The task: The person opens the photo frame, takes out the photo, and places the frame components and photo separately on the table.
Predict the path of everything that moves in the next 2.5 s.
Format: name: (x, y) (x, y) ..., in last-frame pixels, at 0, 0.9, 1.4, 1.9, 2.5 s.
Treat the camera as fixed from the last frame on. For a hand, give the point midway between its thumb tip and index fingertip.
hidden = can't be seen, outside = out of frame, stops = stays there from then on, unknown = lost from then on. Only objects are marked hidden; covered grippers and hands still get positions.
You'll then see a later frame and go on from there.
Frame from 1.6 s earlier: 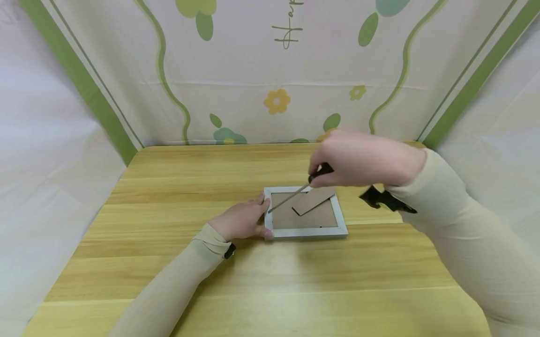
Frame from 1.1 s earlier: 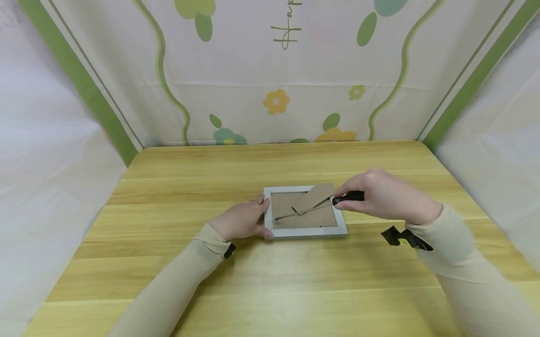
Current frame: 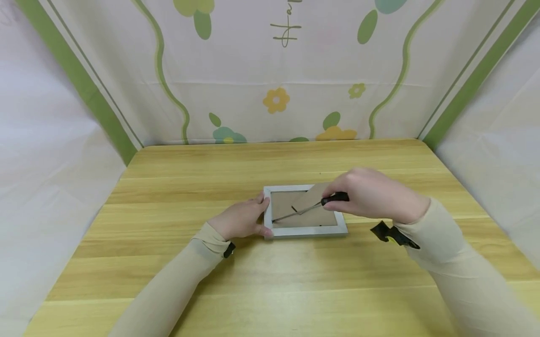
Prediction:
screwdriver with black and yellow handle: (319, 204) (275, 200) (272, 199) (271, 199) hidden
right hand: (325, 208) (274, 188) (265, 188) (263, 191) unknown

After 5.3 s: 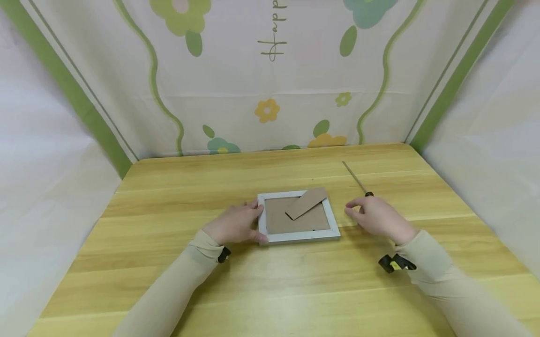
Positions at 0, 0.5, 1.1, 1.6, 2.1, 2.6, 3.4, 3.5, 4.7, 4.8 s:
left hand: (266, 222) (263, 196) (261, 213) (259, 218) (271, 230) (275, 231) (275, 242) (274, 242) (268, 199) (267, 199)
right hand: (348, 210) (337, 227) (337, 227) (335, 216) (320, 195) (303, 187) (300, 192) (301, 192) (373, 191) (372, 194)

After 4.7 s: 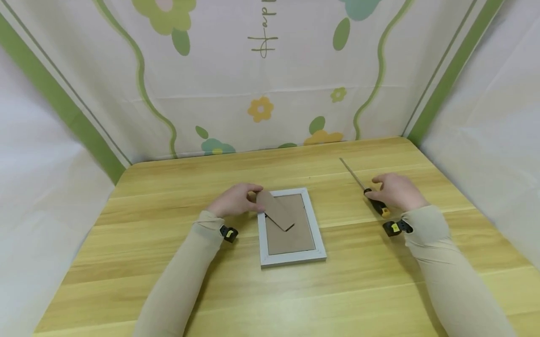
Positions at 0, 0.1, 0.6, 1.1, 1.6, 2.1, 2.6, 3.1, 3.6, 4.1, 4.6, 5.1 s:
screwdriver with black and yellow handle: (364, 188) (363, 189) (362, 189) (358, 174) (315, 208) (292, 222) (278, 224) (264, 230) (271, 247) (266, 255) (279, 258) (270, 239)
right hand: (372, 188) (371, 191) (369, 193) (369, 177) (341, 203) (321, 218) (314, 225) (312, 226) (310, 240) (314, 249) (311, 252) (313, 230)

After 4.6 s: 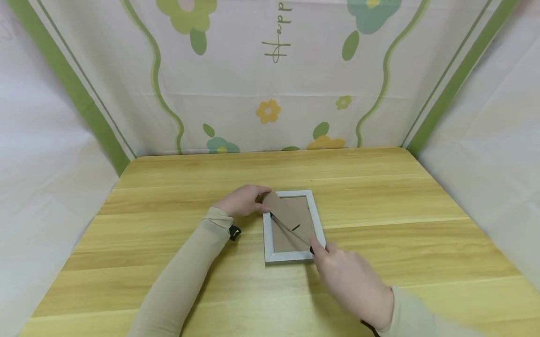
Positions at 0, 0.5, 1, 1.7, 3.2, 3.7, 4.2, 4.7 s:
screwdriver with black and yellow handle: (307, 243) (312, 223) (298, 222) (302, 212) (290, 213) (302, 219) (294, 222) (298, 210)
right hand: (315, 249) (318, 228) (318, 228) (316, 219) (318, 213) (323, 224) (318, 229) (317, 211)

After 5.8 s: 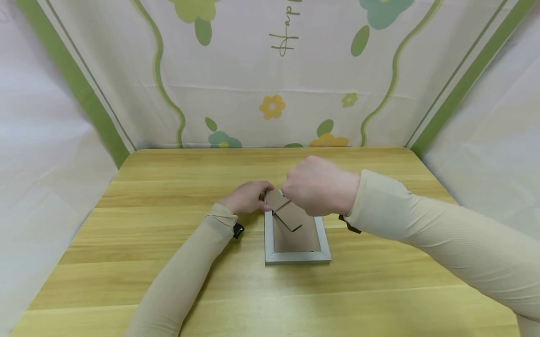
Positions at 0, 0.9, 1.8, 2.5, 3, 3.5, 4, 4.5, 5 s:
screwdriver with black and yellow handle: (289, 201) (277, 203) (275, 202) (297, 197) (297, 202) (289, 199) (284, 197) (282, 197) (310, 175)
right hand: (308, 196) (287, 191) (284, 191) (315, 196) (316, 203) (306, 192) (294, 187) (292, 188) (321, 177)

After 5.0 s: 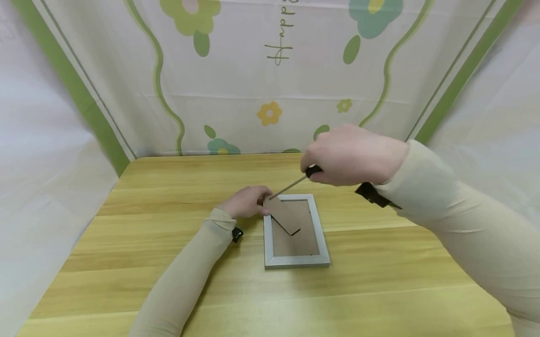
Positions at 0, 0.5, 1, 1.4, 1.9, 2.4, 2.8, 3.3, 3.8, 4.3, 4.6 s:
screwdriver with black and yellow handle: (304, 178) (345, 193) (338, 207) (333, 206) (327, 210) (325, 210) (321, 213) (296, 202) (277, 196) (288, 186) (317, 166)
right hand: (315, 180) (352, 197) (347, 209) (342, 210) (341, 213) (338, 214) (333, 218) (304, 204) (285, 187) (296, 185) (324, 166)

